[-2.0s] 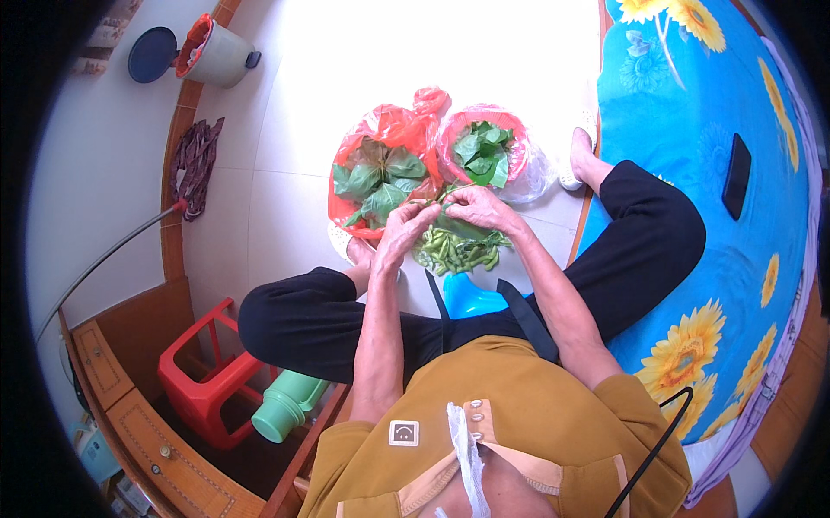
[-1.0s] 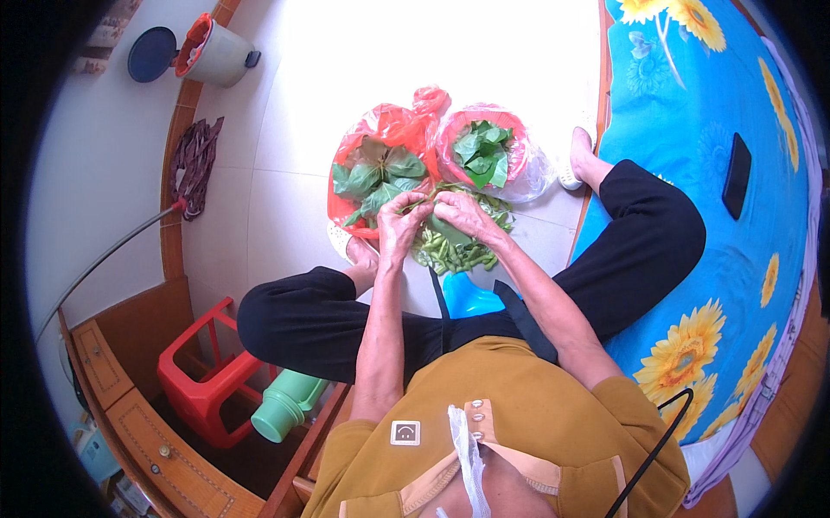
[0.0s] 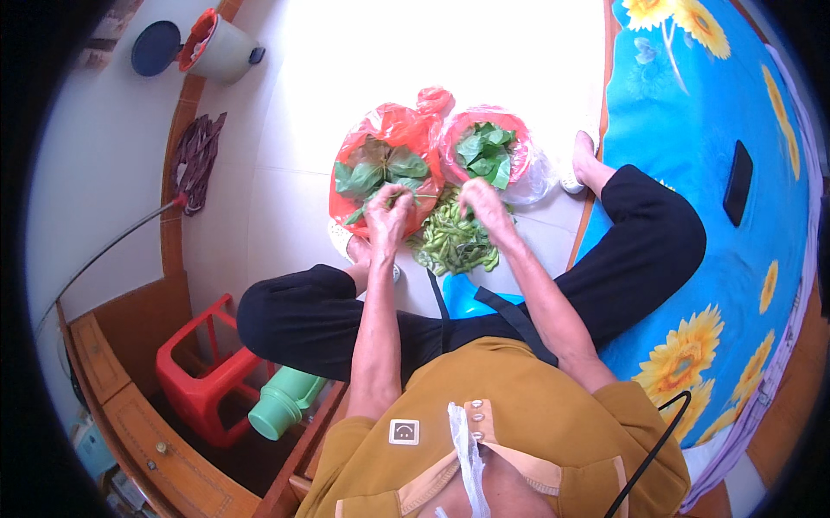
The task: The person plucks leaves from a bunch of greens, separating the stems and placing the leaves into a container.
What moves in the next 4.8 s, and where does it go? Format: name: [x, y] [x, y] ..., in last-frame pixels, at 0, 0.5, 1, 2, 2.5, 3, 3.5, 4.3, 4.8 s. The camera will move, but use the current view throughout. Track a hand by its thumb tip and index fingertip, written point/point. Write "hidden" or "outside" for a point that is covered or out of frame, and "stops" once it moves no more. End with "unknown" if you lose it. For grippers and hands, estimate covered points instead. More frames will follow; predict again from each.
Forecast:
leafy green sprig: [406, 164] [406, 164] [396, 173] [439, 227] [435, 223] [428, 216] [426, 215] stops
left hand: [411, 194]/[413, 190] [410, 188]/[408, 178] [380, 168]/[377, 166] [427, 223]/[426, 212] [428, 210]/[426, 207] [428, 209]/[428, 205] [419, 203]/[420, 202] [420, 196]/[420, 193] [416, 193]/[415, 191]
right hand: [467, 188]/[465, 198] [490, 141]/[503, 127] [471, 159]/[469, 150] [442, 214]/[439, 212] [445, 188]/[445, 192] [439, 204]/[439, 199] [449, 196]/[442, 194] [437, 205]/[433, 208] [439, 199]/[437, 217]

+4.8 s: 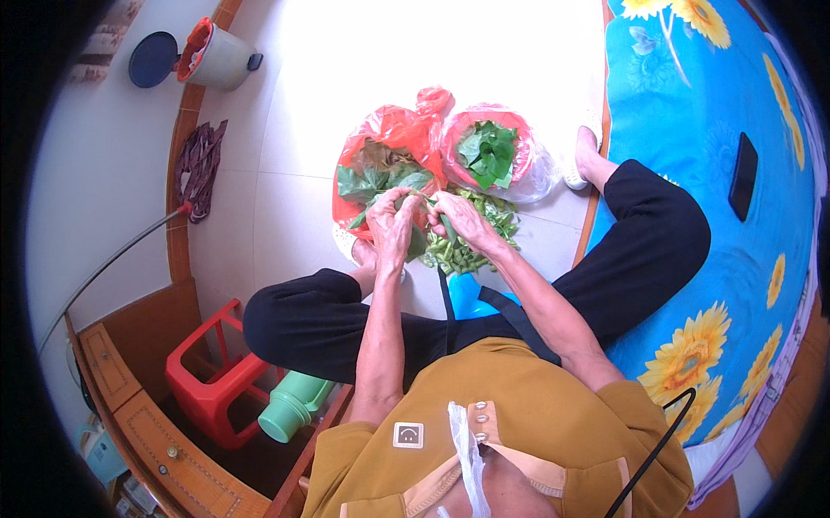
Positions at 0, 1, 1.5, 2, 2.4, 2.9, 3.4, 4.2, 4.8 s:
leafy green sprig: [423, 215] [424, 208] [428, 204] [429, 213] [428, 212] [411, 206] [406, 201] [430, 204] [431, 204]
left hand: [415, 197]/[415, 195] [410, 190]/[415, 177] [432, 212]/[432, 203] [425, 205]/[424, 197] [428, 205]/[430, 201] [411, 197]/[412, 195] [398, 189]/[403, 180] [421, 194]/[426, 185] [420, 197]/[419, 190]
right hand: [439, 202]/[438, 221] [443, 194]/[445, 193] [440, 211]/[438, 200] [446, 195]/[442, 194] [435, 210]/[434, 208] [446, 217]/[449, 231] [479, 157]/[491, 153] [433, 195]/[426, 193] [436, 198]/[431, 191]

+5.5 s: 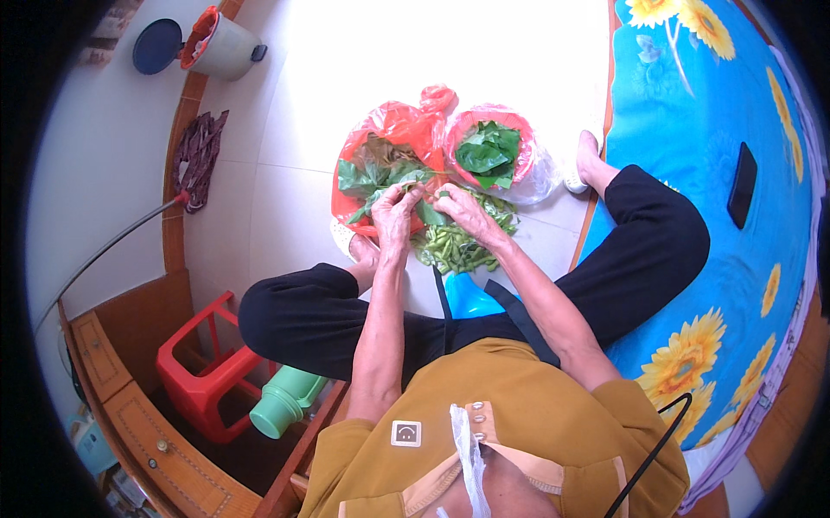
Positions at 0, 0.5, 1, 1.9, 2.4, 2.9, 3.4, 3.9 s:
leafy green sprig: [423, 198] [389, 182] hidden hidden hidden hidden hidden hidden
leafy green sprig: hidden hidden hidden [369, 176] [386, 175] [378, 175] [379, 178] [422, 200]
left hand: [418, 187]/[418, 183] [395, 178]/[394, 175] [455, 232]/[458, 225] [410, 190]/[411, 186] [380, 184]/[383, 183] [371, 180]/[373, 176] [361, 179]/[342, 168] [412, 189]/[415, 186]
right hand: [434, 203]/[429, 201] [433, 208]/[427, 223] [487, 156]/[490, 159] [496, 136]/[494, 133] [467, 183]/[460, 180] [401, 180]/[395, 169] [396, 177]/[394, 174] [425, 200]/[419, 193]

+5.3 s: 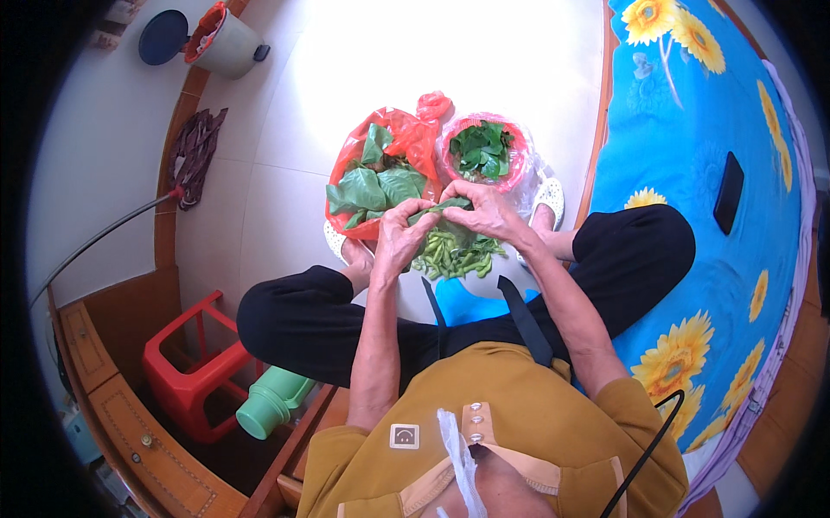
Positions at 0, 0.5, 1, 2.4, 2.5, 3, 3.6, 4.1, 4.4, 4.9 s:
leafy green sprig: [438, 215] [436, 222] [434, 226] [427, 223] [429, 226] [419, 220] [410, 215] [409, 214] [397, 195] [427, 201]
left hand: [434, 216]/[434, 211] [431, 210]/[434, 209] [433, 206]/[435, 205] [408, 191]/[417, 190] [427, 202]/[427, 200] [420, 206]/[419, 202] [412, 198]/[411, 194] [404, 194]/[401, 191] [382, 180]/[389, 173] [416, 193]/[429, 177]
right hand: [447, 212]/[446, 201] [451, 210]/[450, 198] [447, 188]/[443, 197] [434, 216]/[435, 212] [438, 216]/[437, 213] [447, 206]/[446, 204] [433, 215]/[432, 221] [431, 212]/[429, 225] [450, 218]/[444, 226] [426, 200]/[424, 197]

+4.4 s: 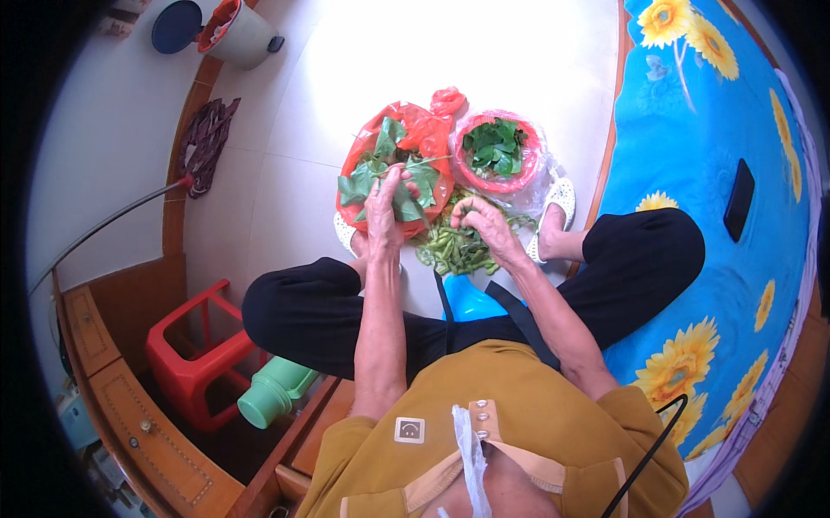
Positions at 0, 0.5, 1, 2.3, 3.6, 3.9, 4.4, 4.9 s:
leafy green sprig: [410, 188] [439, 195] [436, 199] [426, 200] hidden hidden hidden hidden
leafy green sprig: hidden hidden [372, 181] [372, 181] [376, 184] [374, 184] [372, 168] [410, 197]
left hand: [395, 172]/[402, 166] [429, 186]/[442, 172] [434, 203]/[432, 196] [423, 194]/[418, 186] [375, 174]/[366, 167] [363, 170]/[359, 157] [350, 170]/[340, 141] [384, 198]/[387, 161]
right hand: [462, 213]/[455, 221] [439, 194]/[437, 191] [445, 203]/[446, 195] [444, 202]/[440, 204] [488, 156]/[494, 141] [470, 164]/[470, 149] [440, 160]/[439, 138] [421, 188]/[414, 181]

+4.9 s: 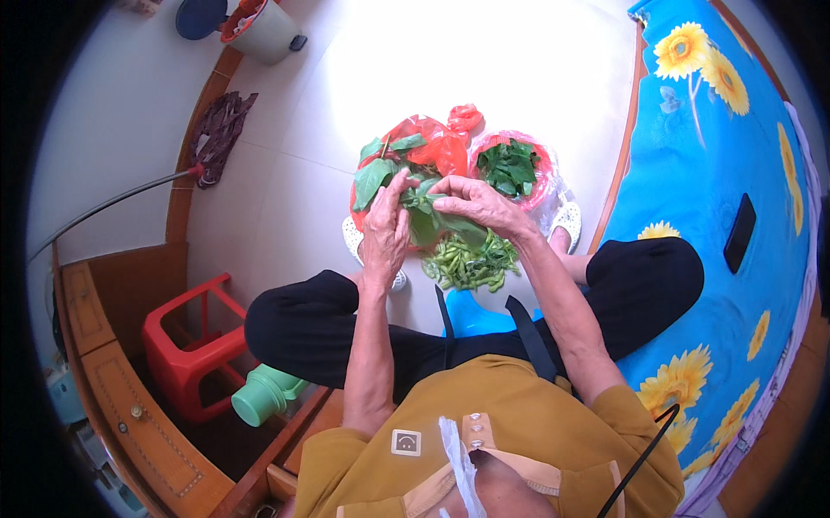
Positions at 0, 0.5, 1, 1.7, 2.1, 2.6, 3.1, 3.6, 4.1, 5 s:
leafy green sprig: [428, 211] [437, 247] [439, 240] [439, 238] [437, 239] [423, 227] [440, 221] [449, 239] [445, 235] [441, 234]
green leaf: hidden hidden hidden hidden hidden [472, 253] [510, 169] stops
left hand: [401, 209]/[408, 173] [448, 235]/[448, 228] [447, 227]/[446, 226] [447, 221]/[445, 221] [443, 216]/[444, 216] [423, 198]/[423, 197] [423, 198]/[427, 192] [452, 218]/[449, 209] [446, 219]/[445, 219] [439, 214]/[440, 223]
right hand: [438, 202]/[432, 194] [462, 233]/[458, 224] [470, 227]/[471, 215] [466, 206]/[466, 207] [453, 222]/[448, 224] [464, 225]/[459, 228] [505, 158]/[527, 142] [461, 223]/[457, 221] [462, 225]/[462, 213] [461, 204]/[458, 210]

